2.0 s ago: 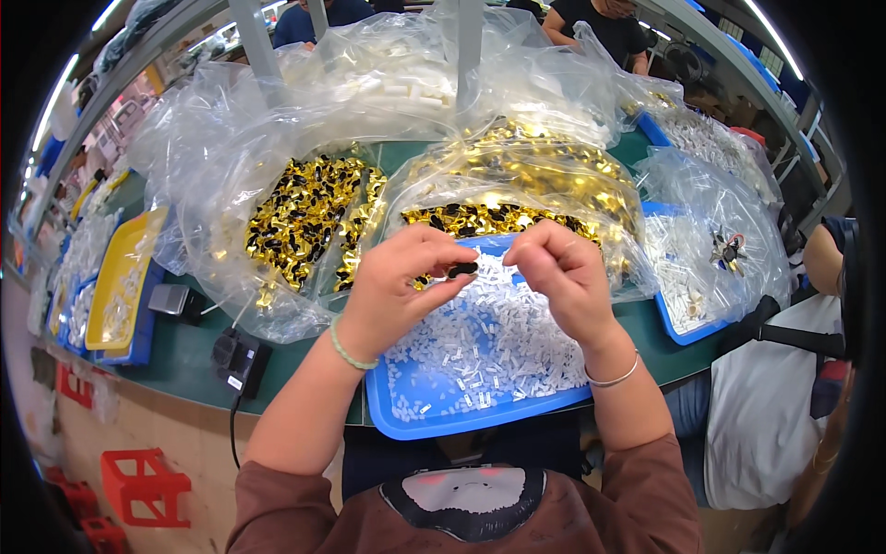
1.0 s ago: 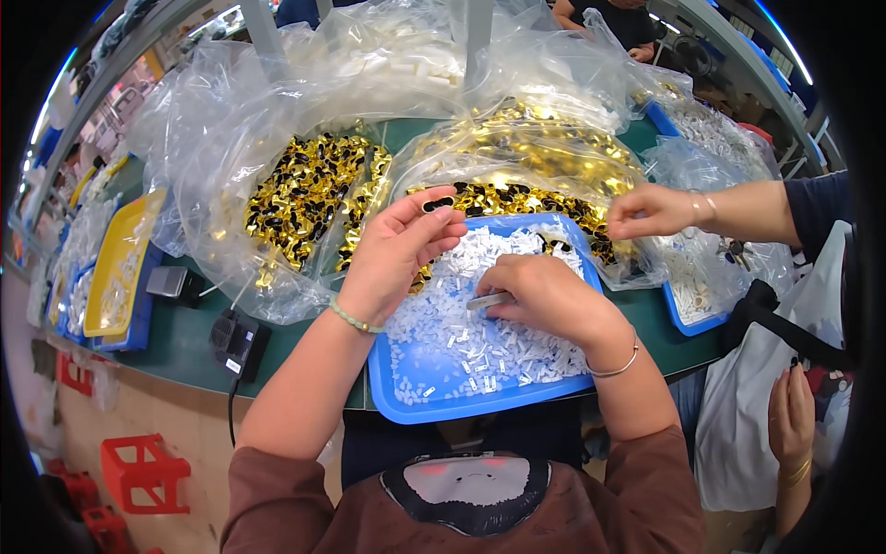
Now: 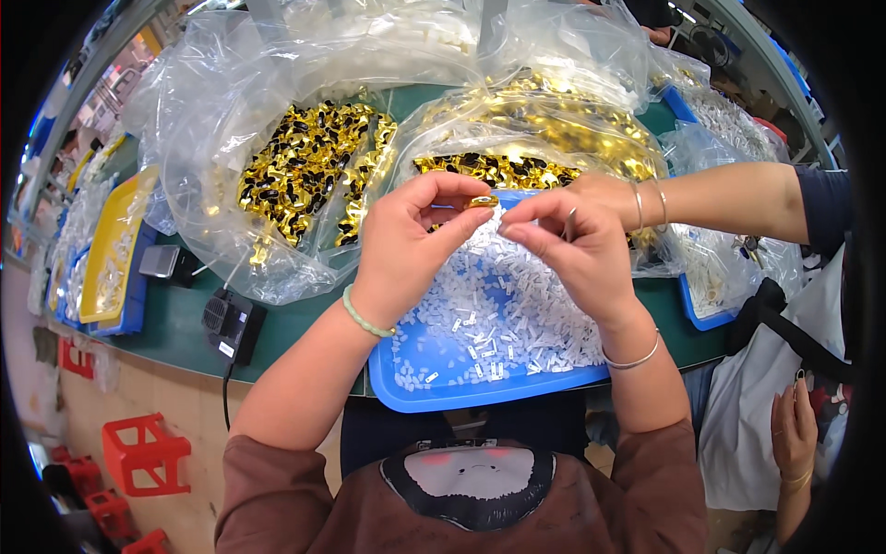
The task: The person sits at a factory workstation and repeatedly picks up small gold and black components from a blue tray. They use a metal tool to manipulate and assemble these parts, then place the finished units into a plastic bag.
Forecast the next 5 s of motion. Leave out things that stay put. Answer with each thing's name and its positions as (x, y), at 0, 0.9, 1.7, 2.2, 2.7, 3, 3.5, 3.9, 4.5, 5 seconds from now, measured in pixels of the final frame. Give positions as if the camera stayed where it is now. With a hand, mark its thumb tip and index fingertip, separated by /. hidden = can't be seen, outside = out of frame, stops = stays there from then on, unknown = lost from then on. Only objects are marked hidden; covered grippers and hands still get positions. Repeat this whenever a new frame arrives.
metal tweezers: (569, 224) (576, 191) (577, 208) (577, 206) (575, 204) (573, 200) (568, 209) (563, 214) (560, 216) (568, 203)
small gold and black component: (482, 202) (495, 215) (499, 222) (498, 219) (496, 218) (497, 220) (492, 215) (493, 221) (491, 215) (499, 228)
left hand: (484, 214)/(484, 194) (499, 221)/(497, 206) (506, 238)/(491, 187) (503, 229)/(492, 195) (500, 227)/(495, 203) (502, 231)/(498, 210) (498, 227)/(490, 198) (498, 229)/(500, 211) (502, 226)/(495, 203) (505, 244)/(498, 222)
right hand: (511, 233)/(508, 223) (519, 204)/(513, 204) (524, 213)/(517, 210) (526, 206)/(518, 209) (525, 212)/(519, 217) stops

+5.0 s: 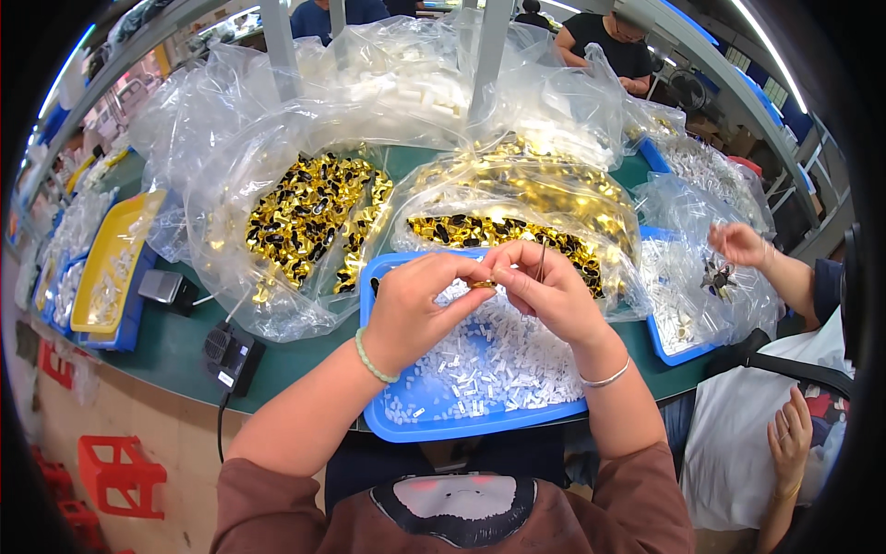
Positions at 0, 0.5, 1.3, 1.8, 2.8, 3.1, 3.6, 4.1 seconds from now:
metal tweezers: (541, 260) (542, 264) (538, 264) (535, 263) (475, 346) (483, 332) (501, 292) (497, 302)
small gold and black component: (482, 283) (480, 280) (482, 278) (475, 283) (458, 254) stops
left hand: (486, 296)/(481, 278) (484, 293)/(483, 274) (484, 289)/(481, 273) (481, 293)/(478, 275) (449, 249)/(459, 235) stops
right hand: (501, 272)/(495, 274) (500, 273)/(491, 275) (498, 273)/(496, 279) (492, 279)/(492, 277) (488, 355)/(486, 340) (494, 344)/(487, 332) (510, 314)/(508, 293) (505, 314)/(508, 303)

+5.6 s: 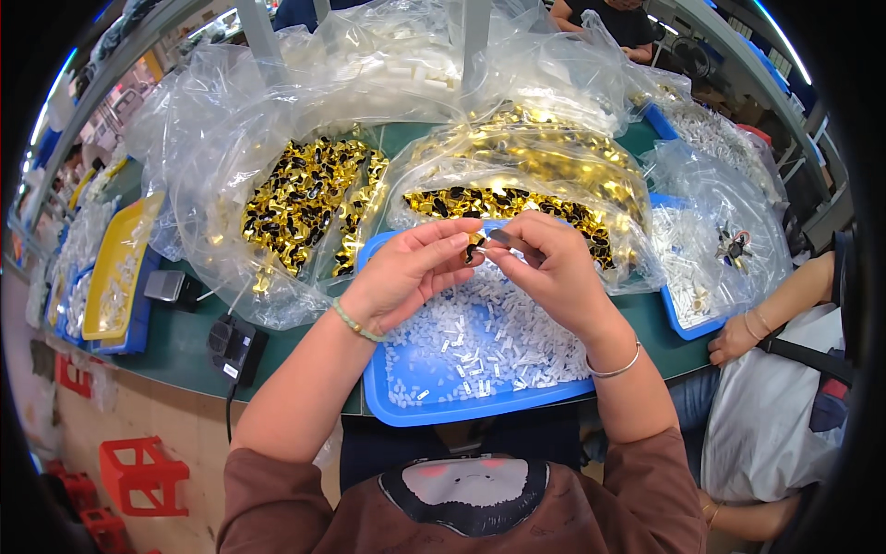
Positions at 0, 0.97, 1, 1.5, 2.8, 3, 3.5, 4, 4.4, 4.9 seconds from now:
metal tweezers: (516, 245) (506, 262) (506, 263) (497, 265) (514, 263) (509, 272) (509, 278) (524, 265) (518, 265) (518, 253)
left hand: (460, 240)/(477, 227) (461, 235)/(481, 233) (461, 235)/(481, 233) (465, 236)/(484, 235) (473, 258)/(490, 239) (475, 259)/(490, 245) (475, 258)/(495, 249) (475, 257)/(496, 240) (478, 255)/(494, 234) (472, 251)/(490, 228)
right hand: (498, 255)/(502, 250) (494, 266)/(498, 252) (493, 265)/(498, 252) (485, 269)/(494, 253) (497, 273)/(487, 242) (494, 279)/(483, 242) (489, 282)/(476, 240) (496, 272)/(491, 229) (497, 271)/(488, 237) (499, 262)/(490, 236)

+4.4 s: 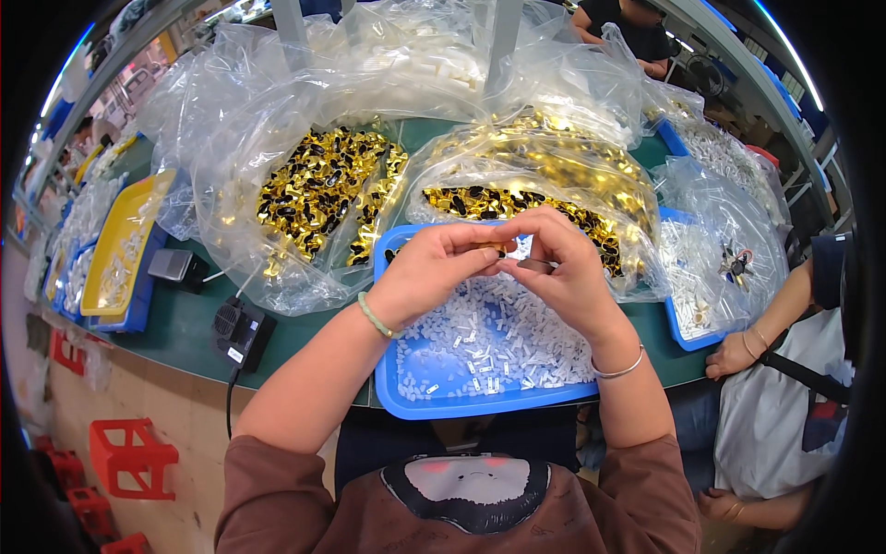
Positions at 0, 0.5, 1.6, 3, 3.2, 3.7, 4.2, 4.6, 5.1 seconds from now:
metal tweezers: (534, 266) (534, 254) (554, 226) (559, 225) (559, 226) (562, 225) (562, 226) (561, 233) (563, 244)
small gold and black component: (496, 249) (494, 243) (479, 223) (483, 227) stops
left hand: (496, 253)/(512, 234) (490, 249)/(508, 228) (464, 216)/(479, 209) (468, 222)/(482, 214) (469, 223)/(482, 215) (470, 223)/(484, 215) (469, 223)/(485, 216) (472, 225)/(487, 216) (476, 232)/(490, 219)
right hand: (512, 270)/(507, 236) (515, 262)/(509, 235) (533, 234)/(533, 213) (539, 227)/(537, 213) (539, 228)/(537, 216) (543, 227)/(540, 214) (543, 229)/(540, 219) (536, 237)/(535, 225) (534, 245)/(538, 231)

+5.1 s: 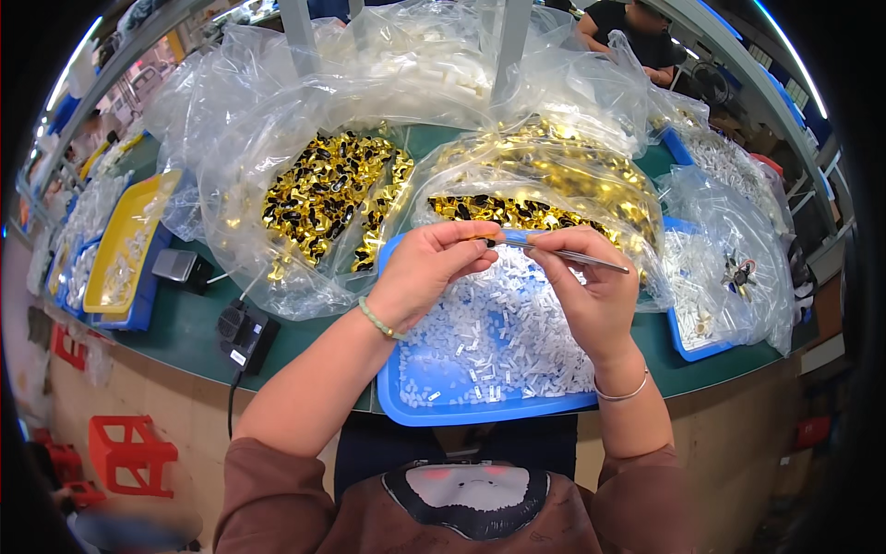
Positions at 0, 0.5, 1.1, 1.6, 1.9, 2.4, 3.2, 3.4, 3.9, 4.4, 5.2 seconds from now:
metal tweezers: (566, 255) (573, 257) (534, 283) (553, 263) (546, 270) (566, 235) (510, 299) (506, 288) (520, 257) (531, 225) (530, 238)
small gold and black component: hidden hidden hidden hidden hidden hidden (466, 281) (471, 289) (469, 263) (490, 246) (499, 246)
left hand: (480, 241)/(494, 228) (480, 242)/(494, 230) (476, 246)/(495, 240) (469, 232)/(494, 227) (474, 238)/(497, 232) (367, 173)/(401, 164) (463, 283)/(474, 265) (460, 293)/(471, 276) (468, 270)/(491, 244) (482, 264)/(498, 237) (483, 245)/(501, 227)
right hand: (538, 255)/(542, 241) (544, 259)/(550, 246) (511, 277)/(510, 266) (524, 261)/(523, 249) (521, 264)/(521, 252) (558, 247)/(546, 237) (521, 311)/(517, 299) (512, 305)/(511, 291) (510, 272)/(511, 262) (513, 250)/(512, 246) (519, 243)/(521, 233)

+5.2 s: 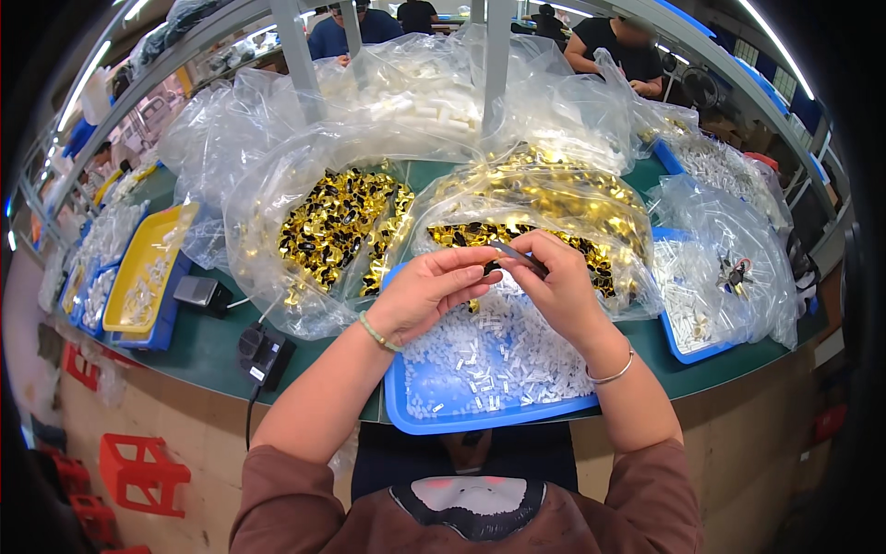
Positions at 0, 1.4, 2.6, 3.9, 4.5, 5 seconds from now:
metal tweezers: (519, 258) (515, 264) (512, 266) (507, 273) (568, 248) (537, 263)
small gold and black component: (491, 267) (490, 269) (490, 264) (485, 270) (463, 253) (471, 256)
left hand: (476, 267)/(493, 250) (486, 271)/(502, 248) (479, 265)/(494, 253) (479, 271)/(497, 255) (453, 255)/(473, 241) (459, 258)/(478, 243)
right hand: (509, 263)/(510, 254) (502, 270)/(505, 264) (502, 274)/(495, 255) (497, 282)/(494, 263) (551, 228)/(546, 258) (504, 267)/(503, 255)

